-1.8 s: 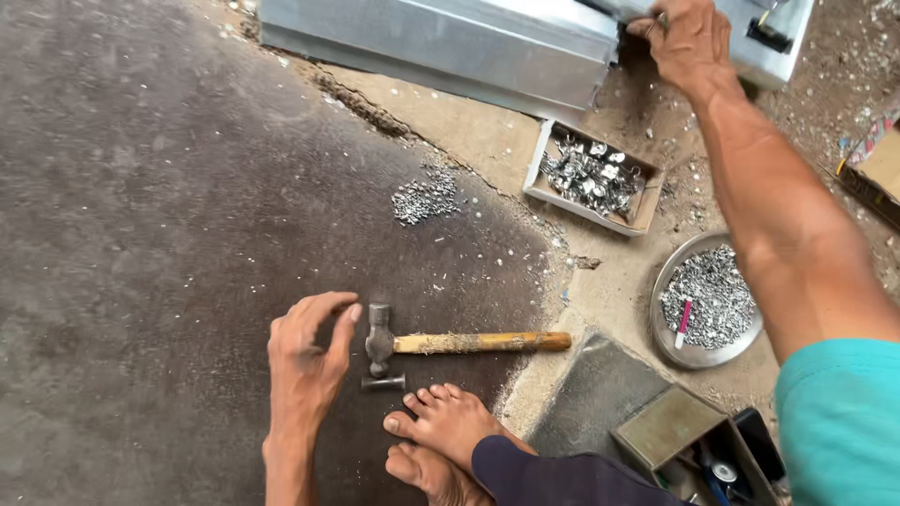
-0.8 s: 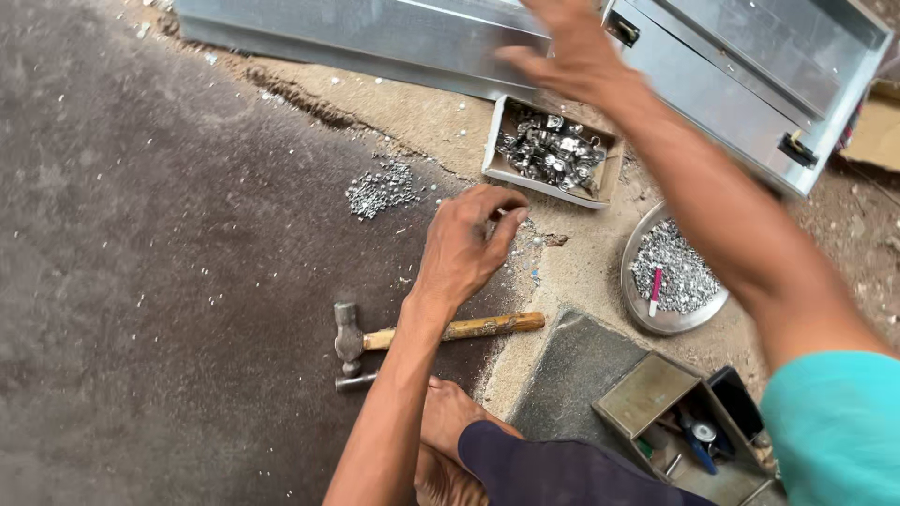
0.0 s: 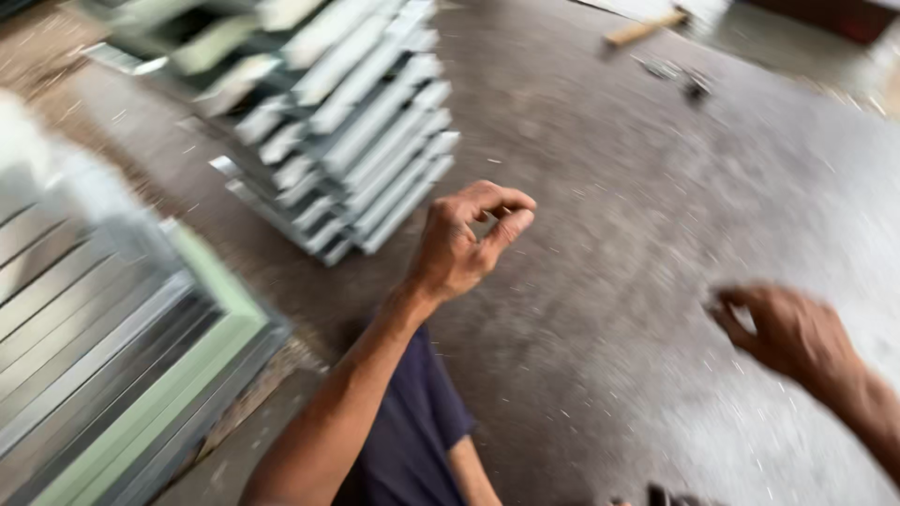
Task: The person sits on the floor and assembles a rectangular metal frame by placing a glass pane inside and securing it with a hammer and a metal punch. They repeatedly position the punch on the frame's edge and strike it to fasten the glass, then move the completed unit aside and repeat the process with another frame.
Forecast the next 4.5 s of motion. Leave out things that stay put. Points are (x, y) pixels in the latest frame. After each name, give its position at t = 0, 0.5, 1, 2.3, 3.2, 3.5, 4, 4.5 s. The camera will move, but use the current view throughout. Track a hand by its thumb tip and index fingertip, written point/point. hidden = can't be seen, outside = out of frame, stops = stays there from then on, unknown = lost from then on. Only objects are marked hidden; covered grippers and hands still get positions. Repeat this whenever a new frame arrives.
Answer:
metal tray frame with latches: hidden outside hidden (668, 338) (663, 337) (653, 335) (649, 341) (641, 330)
shiny ribbed panel strip: outside outside outside outside outside outside outside (628, 354)
left hand: (520, 218)/(523, 212) (349, 262)/(360, 261) (319, 139)/(327, 118) (618, 436)/(616, 424) (614, 434)/(614, 420) (610, 434)/(609, 419) (645, 454)/(638, 445) (537, 327)/(554, 283)
right hand: (709, 313)/(715, 299) outside unknown

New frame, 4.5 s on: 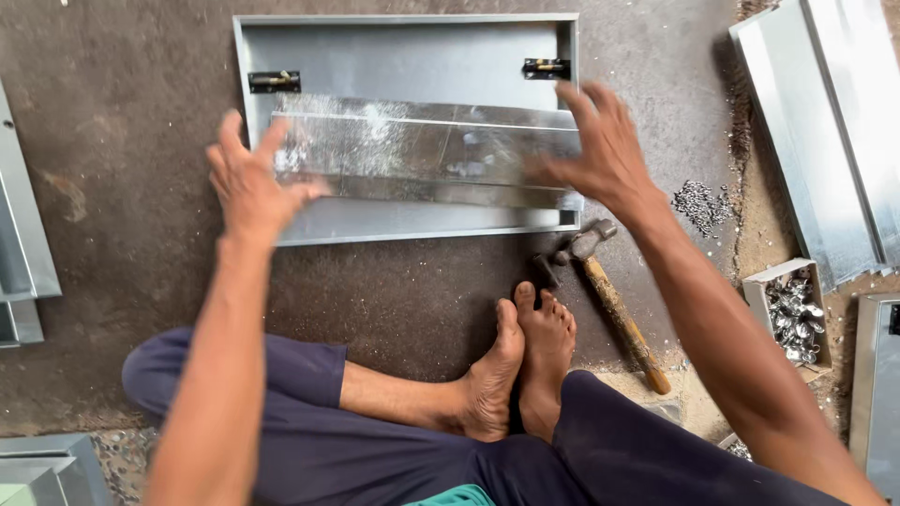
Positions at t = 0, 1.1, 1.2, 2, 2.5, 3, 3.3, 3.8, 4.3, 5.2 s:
metal tray frame with latches: (411, 126) (411, 126) (411, 126) (391, 164) (396, 163) (359, 166) stops
shiny ribbed panel strip: (425, 152) (400, 151) (400, 147) (396, 173) (399, 171) (377, 173) (368, 175) (347, 181) (344, 184) (373, 181)
short metal punch: (546, 271) (546, 271) (546, 271) (588, 266) (610, 259) (641, 250) stops
left hand: (322, 192)/(292, 126) (286, 207)/(267, 130) (283, 206)/(264, 128) (453, 263)/(440, 243) (274, 226)/(257, 149) (244, 224)/(228, 157) (238, 230)/(219, 162) (215, 239)/(196, 172) (212, 243)/(191, 177) (502, 251)/(485, 206)
right hand: (526, 163)/(546, 88) (536, 179)/(558, 113) (549, 186)/(576, 139) (592, 278)/(592, 257) (539, 207)/(561, 134) (519, 204)/(525, 135) (663, 172)/(685, 161) (724, 174)/(711, 171) (518, 131)/(524, 141) (627, 328)/(649, 314)

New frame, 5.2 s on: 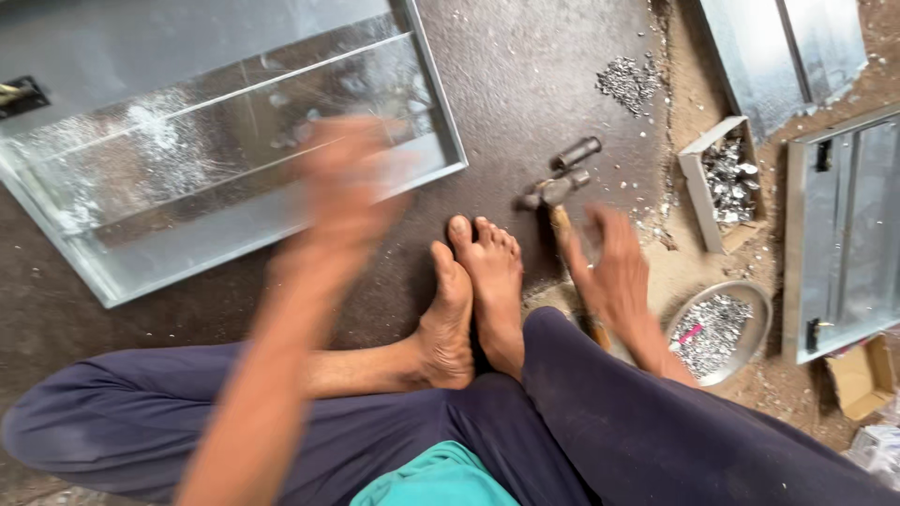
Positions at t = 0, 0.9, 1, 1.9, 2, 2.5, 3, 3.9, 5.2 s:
metal tray frame with latches: (225, 119) (225, 119) (225, 119) (225, 119) (225, 119) (225, 119) (225, 119) (193, 127) (173, 106)
wooden-handled ball-peen hammer: (571, 253) (583, 240) (575, 191) (766, 98) (685, 90) (425, 67) (577, 179) (577, 179) (490, 162)
short metal punch: (577, 153) (511, 61) outside outside outside outside (14, 155) (53, 249) (396, 24)
left hand: (410, 182)/(375, 133) (515, 77)/(527, 56) (391, 12)/outside (409, 26)/outside (406, 20)/outside outside (95, 133)/(61, 125) (118, 256)/(46, 193) (425, 50)/(428, 23)
right hand: (564, 229)/(584, 209) (600, 303)/(599, 276) (589, 269)/(588, 237) (677, 133)/(632, 160) (553, 148)/(542, 174) (506, 141)/(503, 160) (619, 148)/(626, 146) (445, 101)/(451, 89) (530, 227)/(529, 241)

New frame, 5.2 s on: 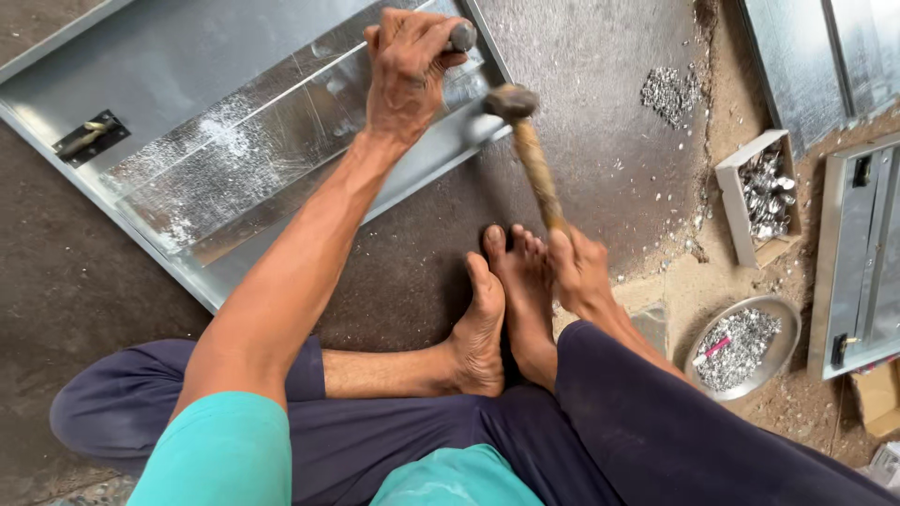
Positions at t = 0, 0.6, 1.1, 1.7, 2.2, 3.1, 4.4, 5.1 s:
metal tray frame with latches: (246, 134) (246, 134) (246, 134) (283, 75) (255, 88) (261, 87) (261, 87) (264, 35)
wooden-handled ball-peen hammer: (536, 171) (630, 102) (568, 202) (604, 222) (604, 222) (482, 151) (784, 128) (602, 204)
short metal punch: (458, 38) (475, 55) outside (340, 150) (295, 77) (377, 53) (292, 18) outside
left hand: (464, 56)/(470, 29) (484, 59)/(483, 43) (416, 5)/outside (341, 157)/(335, 149) (352, 104)/(301, 84) (389, 65)/(374, 38) (321, 10)/(305, 5) outside
right hand: (560, 232)/(557, 245) (620, 196)/(606, 209) (570, 252)/(570, 255) (676, 124)/(678, 125) (422, 119)/(423, 86) (531, 213)/(535, 224) (644, 135)/(595, 141) (514, 140)/(520, 102)

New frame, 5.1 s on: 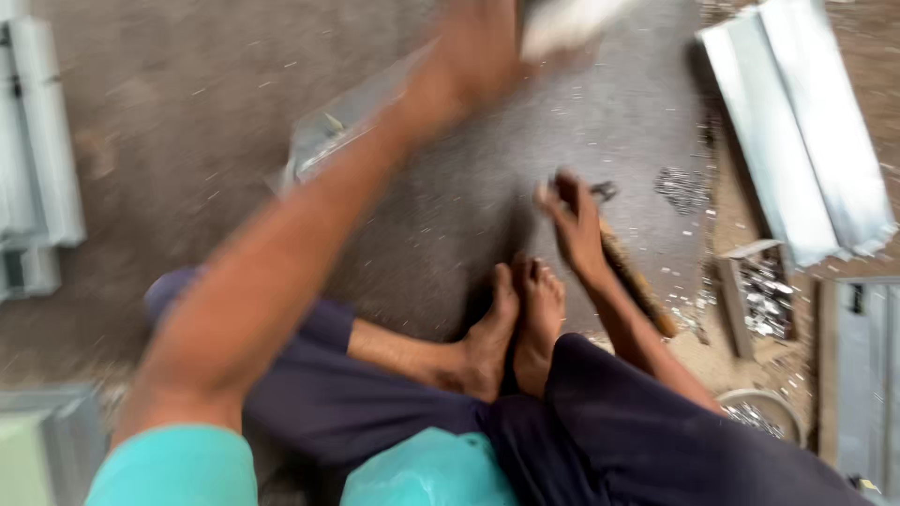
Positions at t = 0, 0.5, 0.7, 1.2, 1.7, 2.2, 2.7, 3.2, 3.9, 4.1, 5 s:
metal tray frame with latches: (422, 77) outside outside (456, 116) (456, 116) (455, 120) (393, 128) (374, 137) (393, 132) stops
wooden-handled ball-peen hammer: (626, 267) (626, 267) (626, 267) (626, 267) (626, 267) (626, 267) (626, 267) (626, 267) (626, 267) (626, 267) (608, 160)
short metal punch: (335, 8) outside outside outside outside outside (348, 4) (409, 221) (416, 204) (419, 185) (519, 57)
left hand: (536, 40)/(490, 48) (380, 153)/(379, 152) (243, 90)/(247, 91) (454, 174)/(482, 163) (426, 75)/(430, 41) (467, 30)/(465, 1) (358, 24)/(351, 33) (427, 237)/(399, 229) (416, 209)/(403, 210) (394, 174)/(410, 195) (521, 72)/(517, 47)
right hand: (556, 197)/(566, 176) (687, 49)/(711, 36) (584, 41)/(591, 55) (613, 194)/(617, 184) (661, 195)/(669, 194) (642, 176)/(644, 174) (549, 169)/(551, 165) (524, 106)/(532, 110) (543, 143)/(552, 146) (600, 242)/(617, 227) (600, 221)/(595, 247)

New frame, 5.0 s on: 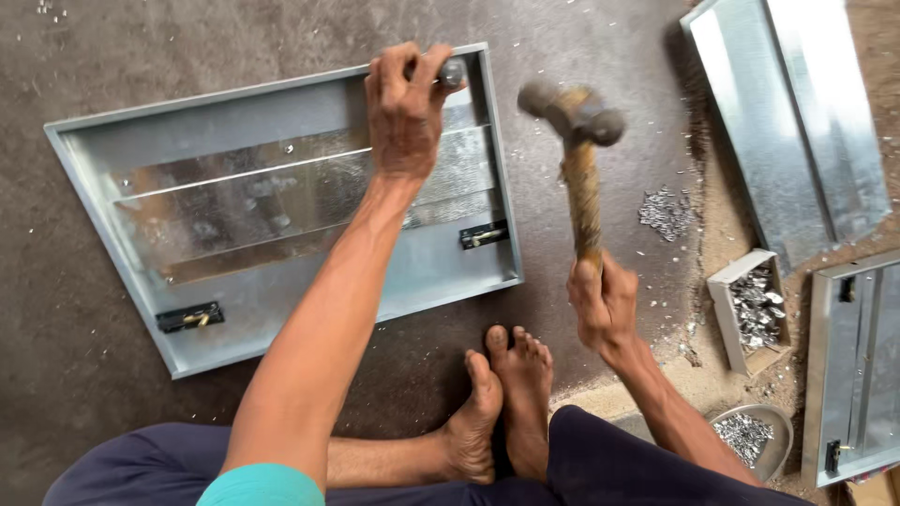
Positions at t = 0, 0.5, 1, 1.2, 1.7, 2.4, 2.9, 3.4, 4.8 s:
metal tray frame with latches: (295, 208) (295, 208) (295, 208) (295, 208) (292, 193) (318, 176) (312, 186) (312, 186) (316, 172)
wooden-handled ball-peen hammer: (582, 190) (851, 265) (574, 191) (522, 177) (610, 311) (610, 311) (625, 275) (659, 225) (597, 318)
short metal punch: (450, 74) (479, 105) (410, 52) (403, 55) (462, 275) (500, 219) (489, 100) (509, 137) (304, 285)
left hand: (456, 74)/(446, 45) (493, 116)/(478, 86) (443, 56)/(413, 34) (429, 43)/(400, 22) (480, 286)/(458, 268) (504, 238)/(484, 228) (497, 120)/(487, 87) (507, 149)/(512, 130) (317, 290)/(314, 292)
right hand: (580, 264)/(576, 286) (739, 266)/(687, 263) (752, 206)/(693, 224) (552, 243)/(555, 268) (621, 252)/(624, 240) (592, 241)/(608, 219) (638, 345)/(637, 344) (651, 318)/(622, 316) (655, 205)/(659, 202)

